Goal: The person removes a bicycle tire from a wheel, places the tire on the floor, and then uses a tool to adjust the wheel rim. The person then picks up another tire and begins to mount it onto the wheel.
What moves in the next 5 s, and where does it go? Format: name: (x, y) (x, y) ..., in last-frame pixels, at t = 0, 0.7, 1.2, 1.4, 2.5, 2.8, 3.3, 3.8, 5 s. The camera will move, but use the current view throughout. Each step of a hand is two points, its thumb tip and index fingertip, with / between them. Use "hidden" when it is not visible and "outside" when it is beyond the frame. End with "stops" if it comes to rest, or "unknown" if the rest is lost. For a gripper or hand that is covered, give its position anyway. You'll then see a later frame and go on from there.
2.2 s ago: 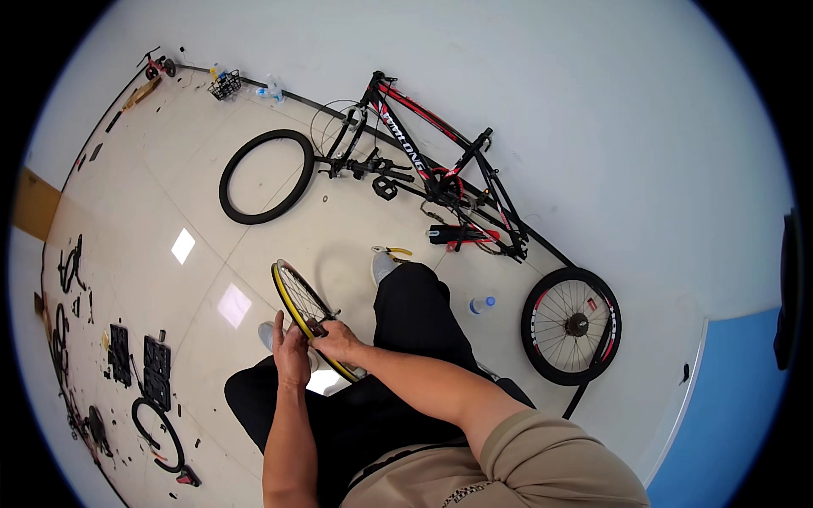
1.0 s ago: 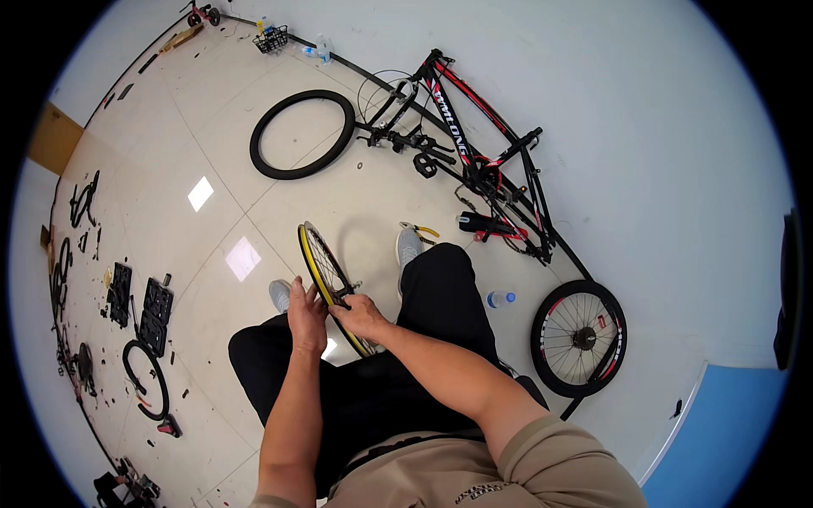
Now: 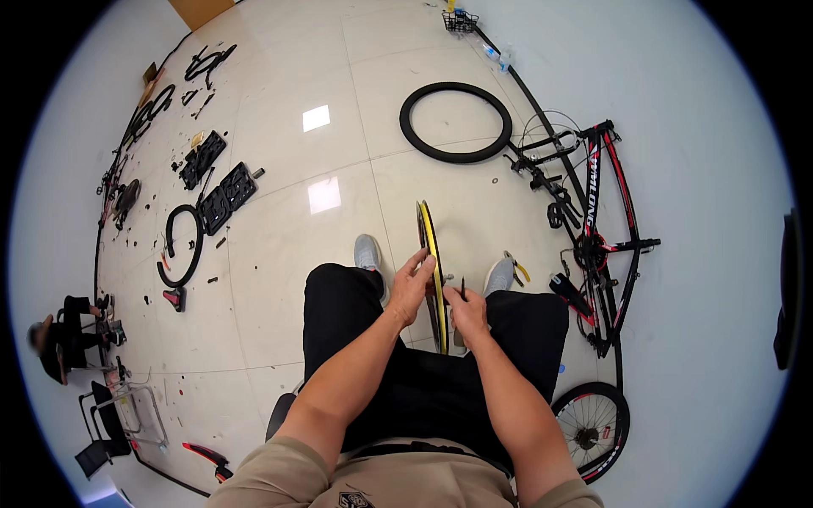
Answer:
bare wheel with yellow rim tape: (433, 273) (438, 270) (433, 279) (437, 282) (433, 258) (434, 254) (448, 215) (445, 178) (452, 223)
screwdriver with gray-green handle: (462, 300) (467, 283) (459, 298) (466, 296) (459, 289) (463, 275) (472, 220) (456, 226) (484, 217)
left hand: (433, 258)/(429, 251) (451, 312)/(441, 289) (436, 272)/(416, 260) (449, 317)/(434, 310) (393, 238)/(388, 226) (397, 232)/(394, 231) (449, 209)/(453, 226) (439, 159)/(441, 163) (463, 201)/(456, 198)
right hand: (446, 290)/(445, 293) (453, 268)/(453, 266) (441, 287)/(444, 298) (447, 277)/(450, 288) (444, 272)/(444, 289) (453, 248)/(448, 256) (469, 186)/(463, 190) (439, 215)/(438, 220) (474, 191)/(473, 193)

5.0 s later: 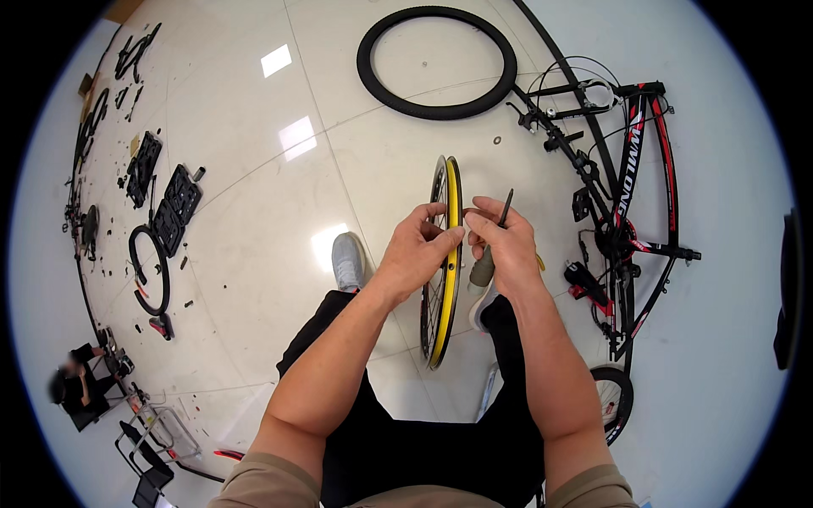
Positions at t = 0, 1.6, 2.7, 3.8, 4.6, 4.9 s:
bare wheel with yellow rim tape: (443, 263) (452, 178) (444, 262) (419, 198) (413, 166) (414, 176)
screwdriver with gray-green handle: (490, 250) (487, 250) (488, 292) (453, 271) (464, 248) (456, 245)
left hand: (459, 232)/(447, 213) (450, 217)/(442, 229) (436, 194)/(423, 180) (432, 207)/(417, 195) (425, 203)/(423, 200) (424, 203)/(419, 202)
right hand: (475, 212)/(473, 203) (466, 212)/(461, 211) (452, 250)/(455, 260) (425, 292)/(431, 282) (436, 245)/(437, 234) (432, 247)/(433, 246)

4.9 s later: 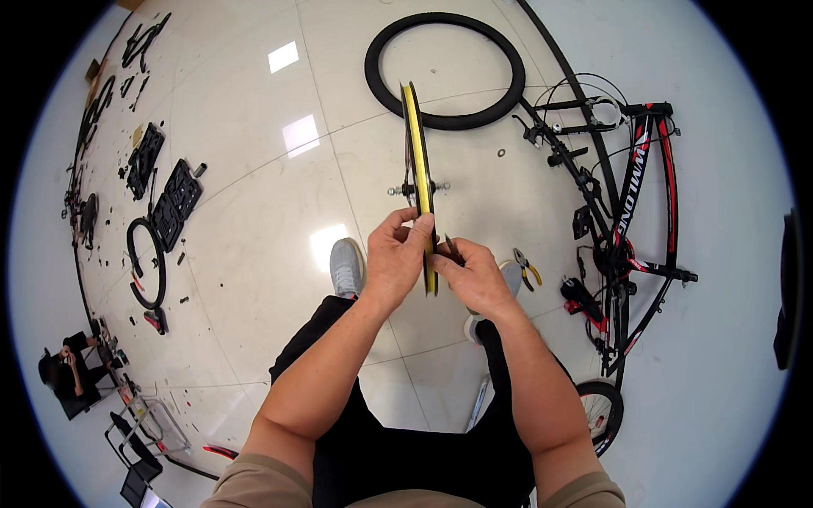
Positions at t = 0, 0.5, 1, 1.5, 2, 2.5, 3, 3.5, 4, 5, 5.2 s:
bare wheel with yellow rim tape: (419, 188) (427, 309) (436, 280) (443, 273) (432, 253) (429, 218) (436, 191) (437, 177) (431, 222) (412, 310) (408, 305)
screwdriver with gray-green handle: (457, 259) (467, 292) (485, 271) (483, 272) (485, 292) (481, 279) (481, 270) (475, 270) (478, 283) (463, 359) (461, 355)
left hand: (428, 217)/(423, 215) (446, 231)/(433, 226) (464, 253)/(445, 231) (462, 284)/(453, 242) (447, 220)/(422, 192) (454, 230)/(425, 193) (454, 230)/(420, 197) (450, 233)/(438, 217) (451, 246)/(426, 222) (434, 222)/(423, 213) (428, 218)/(402, 210)
right hand: (433, 261)/(434, 259) (441, 248)/(442, 261) (470, 233)/(466, 220) (467, 231)/(460, 226) (450, 264)/(452, 272) (445, 288)/(447, 276) (451, 247)/(450, 236) (452, 244)/(447, 241) (451, 249)/(450, 255) (405, 337)/(425, 341) (403, 326)/(418, 329)

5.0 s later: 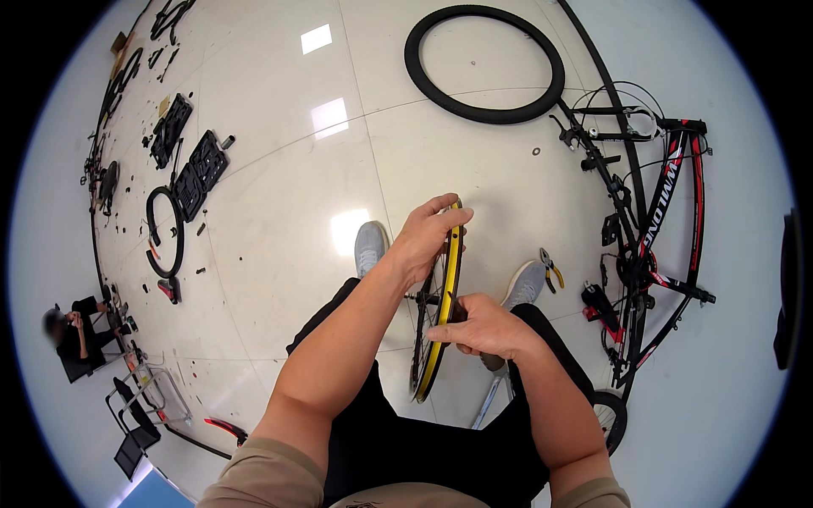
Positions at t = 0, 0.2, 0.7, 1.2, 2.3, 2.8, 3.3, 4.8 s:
bare wheel with yellow rim tape: (440, 298) (436, 294) (444, 229) (478, 180) (465, 222) (442, 310) (460, 269) (488, 234)
screwdriver with gray-green handle: (486, 353) (485, 349) (494, 281) (487, 279) (504, 286) (482, 291) (503, 281) hidden
left hand: (470, 212)/(457, 202) (463, 207)/(435, 198) (453, 184)/(437, 186) (480, 212)/(463, 197) (475, 207)/(465, 203) (475, 227)/(453, 216) (487, 261)/(461, 229) (453, 195)/(451, 191)
right hand: (431, 326)/(449, 331) (430, 315)/(443, 319) (475, 231)/(472, 244) (480, 222)/(473, 216) (474, 248)/(478, 258) (461, 250)/(465, 251) (494, 236)/(488, 237) (506, 265)/(517, 269)

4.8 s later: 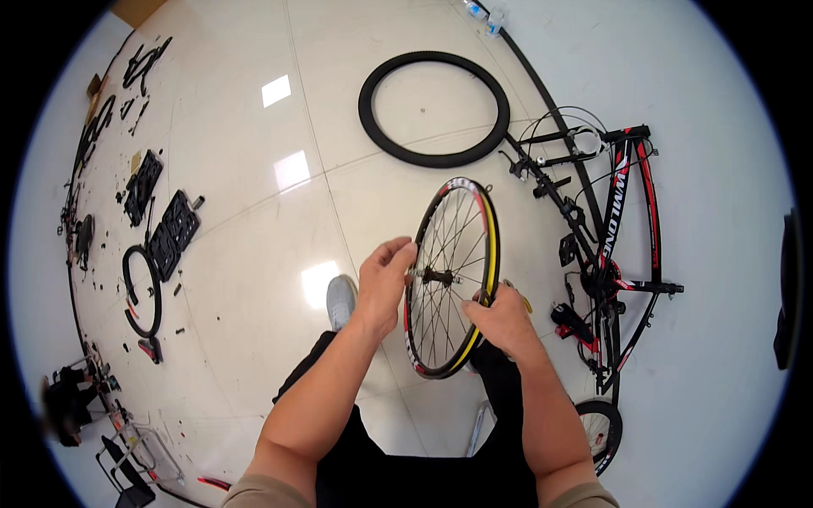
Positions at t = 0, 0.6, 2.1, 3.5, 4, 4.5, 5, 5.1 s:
bare wheel with yellow rim tape: (450, 277) (459, 295) (452, 151) stops
screwdriver with gray-green handle: hidden (498, 372) (509, 303) (467, 434) (566, 472) (541, 494) (570, 492) (574, 489)
left hand: (412, 245)/(411, 241) (373, 220)/(377, 215) (345, 223)/(352, 216) (417, 308)/(420, 304) (410, 375)/(408, 368) (405, 374)/(401, 363) (397, 373)/(394, 356) (431, 397)/(428, 373)
right hand: (469, 303)/(481, 305) (490, 326)/(490, 337) (508, 257)/(500, 257) (471, 415)/(468, 393) (578, 464)/(582, 442) (550, 492)/(556, 473) (574, 492)/(576, 482) (574, 488)/(575, 481)

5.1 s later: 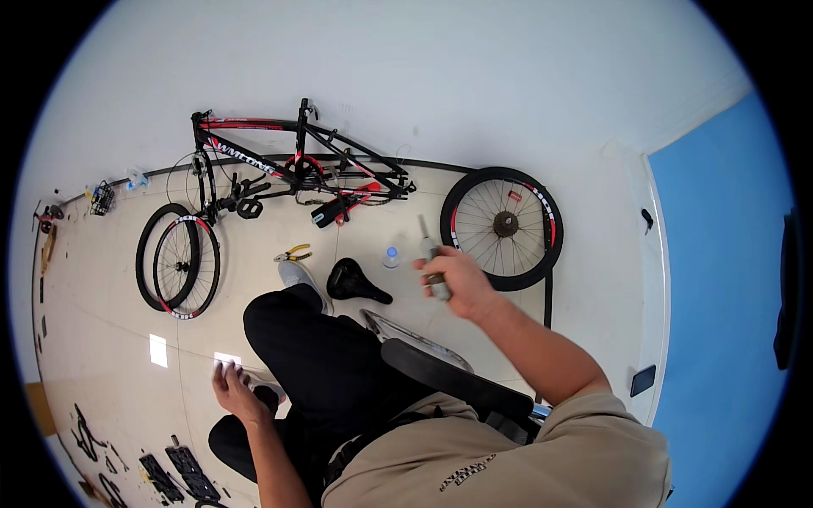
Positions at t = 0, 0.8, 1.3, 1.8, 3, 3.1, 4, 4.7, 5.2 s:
screwdriver with gray-green handle: (433, 267) (495, 303) (509, 280) (500, 274) (492, 281) (494, 280) (500, 302) (493, 302) (483, 318)
rear wheel with tire and sprockets: (502, 229) (502, 229) (502, 229) (505, 225) (500, 232) (500, 233) (501, 230) (503, 230) (493, 243)
left hand: (230, 367)/(223, 360) (412, 330)/(425, 303) (398, 335)/(410, 309) (391, 340)/(406, 320) (382, 339)/(394, 320) (382, 338)/(394, 320) (377, 337)/(389, 319) (380, 338)/(391, 324) (398, 324)/(409, 311)
right hand: (426, 268)/(424, 263) (496, 310)/(493, 311) (511, 288)/(513, 287) (505, 283)/(506, 281) (486, 287)/(489, 284) (486, 285)/(488, 283) (500, 296)/(501, 296) (500, 285)/(497, 292) (485, 299)/(486, 300)

